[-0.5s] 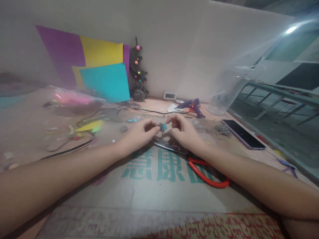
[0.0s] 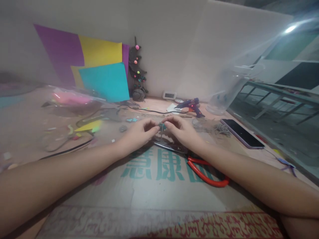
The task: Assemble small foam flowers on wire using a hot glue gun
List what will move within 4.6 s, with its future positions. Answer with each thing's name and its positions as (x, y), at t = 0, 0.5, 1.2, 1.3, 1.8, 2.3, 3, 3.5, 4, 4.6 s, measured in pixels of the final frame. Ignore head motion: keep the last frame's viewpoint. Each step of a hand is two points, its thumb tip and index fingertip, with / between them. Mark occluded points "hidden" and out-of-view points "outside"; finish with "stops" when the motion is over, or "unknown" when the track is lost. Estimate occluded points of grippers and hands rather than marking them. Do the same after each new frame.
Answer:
right hand: (165, 123)/(163, 123) (164, 125)/(164, 128) (163, 125)/(164, 128) (163, 125)/(164, 128) (164, 125)/(164, 129) (164, 125)/(164, 128) (164, 125)/(164, 127) (164, 127)/(163, 128) (164, 124)/(164, 129) (171, 124)/(164, 121)

